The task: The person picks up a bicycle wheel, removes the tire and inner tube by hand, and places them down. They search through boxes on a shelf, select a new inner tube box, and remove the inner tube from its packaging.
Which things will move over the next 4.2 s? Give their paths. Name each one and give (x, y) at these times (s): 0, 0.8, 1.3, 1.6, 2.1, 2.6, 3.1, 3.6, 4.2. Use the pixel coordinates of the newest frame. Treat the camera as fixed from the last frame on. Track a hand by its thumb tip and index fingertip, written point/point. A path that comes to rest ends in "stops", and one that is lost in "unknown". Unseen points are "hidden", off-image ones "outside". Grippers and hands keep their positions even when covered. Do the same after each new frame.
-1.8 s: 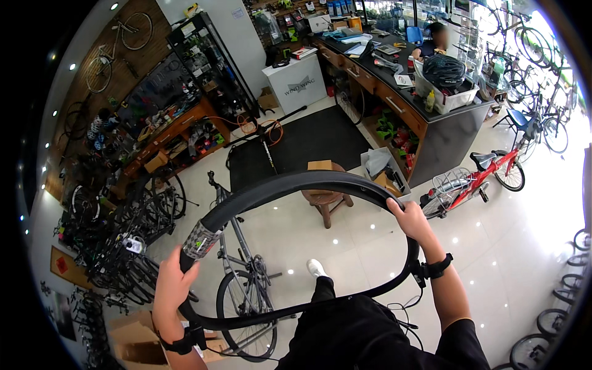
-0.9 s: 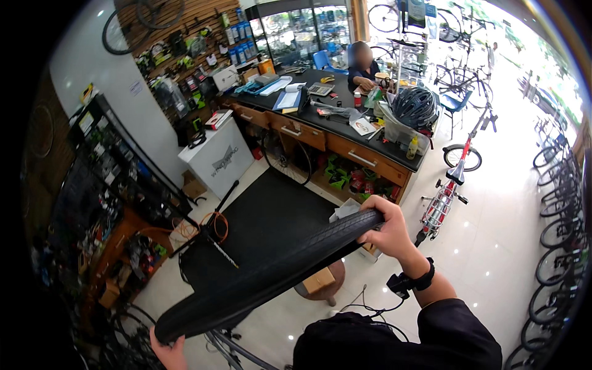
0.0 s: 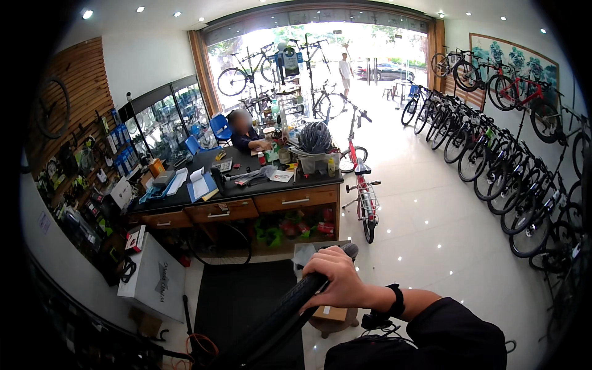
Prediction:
black bicycle tire: (278, 316) (322, 265) (375, 226) (397, 220) (427, 215) (452, 197) (445, 189) (467, 181) (482, 185)
left hand: outside outside (306, 369)/outside (347, 367)/outside outside (434, 338)/(422, 348) (455, 315)/(452, 320) (507, 267)/(508, 274) (524, 261)/(526, 269)
right hand: (301, 305)/(310, 276) (305, 327)/(309, 292) (414, 250)/(410, 220) (447, 225)/(441, 203) (484, 222)/(477, 201) (491, 190)/(485, 176) (483, 168)/(474, 161) (495, 169)/(487, 164) (510, 175)/(502, 171)

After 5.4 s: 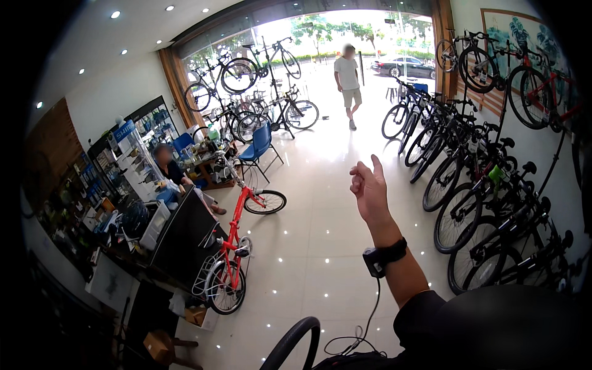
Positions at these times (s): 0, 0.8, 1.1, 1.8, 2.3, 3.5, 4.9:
black bicycle tire: (292, 337) (288, 325) (257, 348) outside (86, 355) (74, 296) (91, 262)
cardboard tire label sleeve: hidden hidden hidden hidden hidden (71, 301) (89, 262)
right hand: (351, 173)/(362, 161) outside/(248, 357) outside outside/(112, 362) (87, 346)/(81, 335) (73, 294)/(73, 287) (88, 264)/(87, 260)

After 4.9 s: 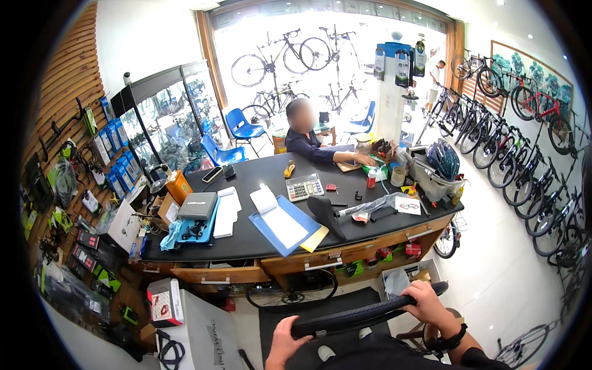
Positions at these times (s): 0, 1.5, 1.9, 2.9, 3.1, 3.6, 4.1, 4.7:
black bicycle tire: (356, 316) (333, 295) (336, 282) (344, 280) (348, 279) (343, 265) (331, 272) (317, 304)
cardboard tire label sleeve: (320, 333) (339, 288) (318, 273) (316, 272) (324, 274) (316, 266) (339, 302) (360, 294)
left hand: (312, 336)/(298, 320) (367, 290)/(366, 289) (339, 293)/(328, 269) (321, 283)/(311, 270) (316, 283)/(316, 270) (302, 289)/(295, 275) (329, 317)/(333, 308) (362, 319)/(373, 304)
right hand: (402, 310)/(405, 298) (392, 300)/(388, 273) (364, 300)/(356, 278) (368, 297)/(363, 276) (372, 296)/(367, 276) (381, 283)/(375, 264) (376, 290)/(361, 265) (371, 297)/(356, 301)

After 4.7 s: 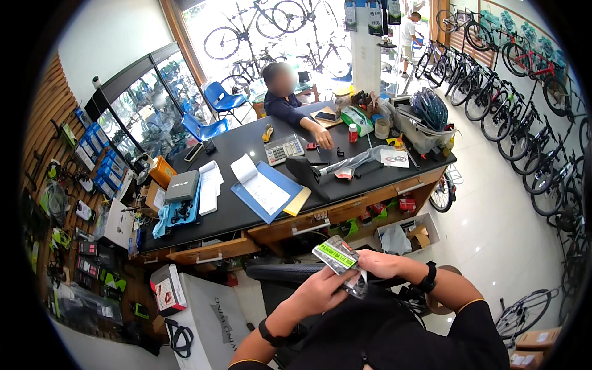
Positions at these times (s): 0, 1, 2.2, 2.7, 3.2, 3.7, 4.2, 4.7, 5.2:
black bicycle tire: (296, 274) (349, 286) (339, 269) (316, 278) (311, 278) (318, 257) (309, 281) (309, 276) (310, 275)
cardboard tire label sleeve: (339, 261) (454, 266) hidden hidden hidden hidden hidden hidden hidden
left hand: (344, 288)/(354, 272) (329, 300)/(322, 291) (310, 300)/(300, 294) (299, 295)/(293, 286) (285, 290)/(283, 282) (295, 266)/(295, 259) (276, 297)/(272, 286) (281, 289)/(278, 281) (281, 288)/(279, 280)
right hand: (352, 263)/(339, 267) (451, 272)/(447, 274) (434, 254)/(433, 257) (448, 261)/(450, 263) (416, 252)/(418, 253) (383, 230)/(385, 234) (373, 199)/(372, 202) (372, 195)/(373, 188) (363, 196)/(364, 189)

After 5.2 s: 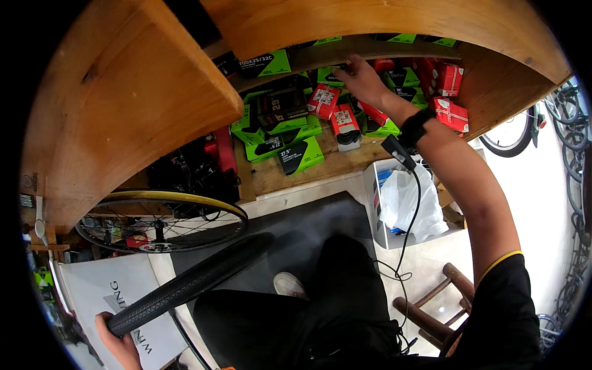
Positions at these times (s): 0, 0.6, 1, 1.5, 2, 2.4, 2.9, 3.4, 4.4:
black bicycle tire: (192, 281) (191, 288) (195, 293) (197, 292) (196, 288) (195, 286) (193, 283) (192, 283) (171, 290)
green and black 700x25/32C inner tube box: hidden hidden hidden (294, 51) (342, 76) (330, 98) (336, 150) (334, 189) (217, 357)
left hand: (120, 328)/(108, 318) (124, 333)/(114, 324) (128, 340)/(118, 332) (129, 342)/(119, 334) (126, 335)/(116, 326) (125, 331)/(116, 324) (125, 327)/(117, 320) (126, 329)/(118, 320) (151, 300)/(144, 297)
right hand: (332, 72)/(338, 57) (274, 47)/(274, 30) (283, 40)/(280, 25) (307, 34)/(303, 27) (352, 56)/(337, 63) (337, 87)/(330, 85) (339, 129)/(315, 123) (341, 193)/(311, 153) outside/(175, 279)

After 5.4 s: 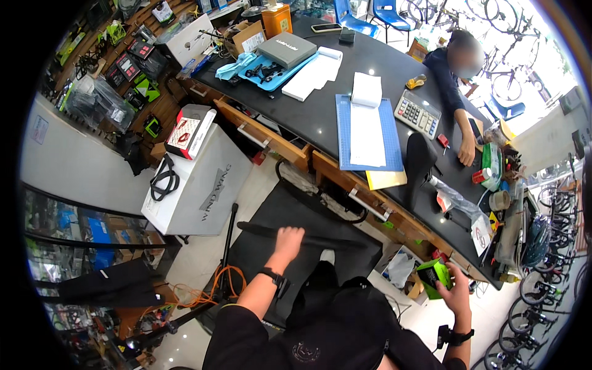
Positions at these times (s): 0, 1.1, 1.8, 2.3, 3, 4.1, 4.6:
black bicycle tire: (307, 240) (296, 168) (280, 170) (277, 170) (267, 155) stops
green and black 700x25/32C inner tube box: (434, 278) (394, 289) (339, 301) (328, 309) (351, 327) (354, 235) (313, 191)
left hand: (296, 240)/(300, 235) (276, 150)/(281, 146) (256, 140)/(259, 137) (257, 148)/(260, 137) (262, 176)/(262, 165) (337, 207)/(350, 210) (288, 184)/(299, 174)
right hand: (439, 286)/(448, 265) (397, 296)/(412, 284) (342, 308)/(363, 299) (328, 316)/(351, 309) (355, 334)/(373, 326) (350, 254)/(364, 236) (338, 189)/(321, 171)

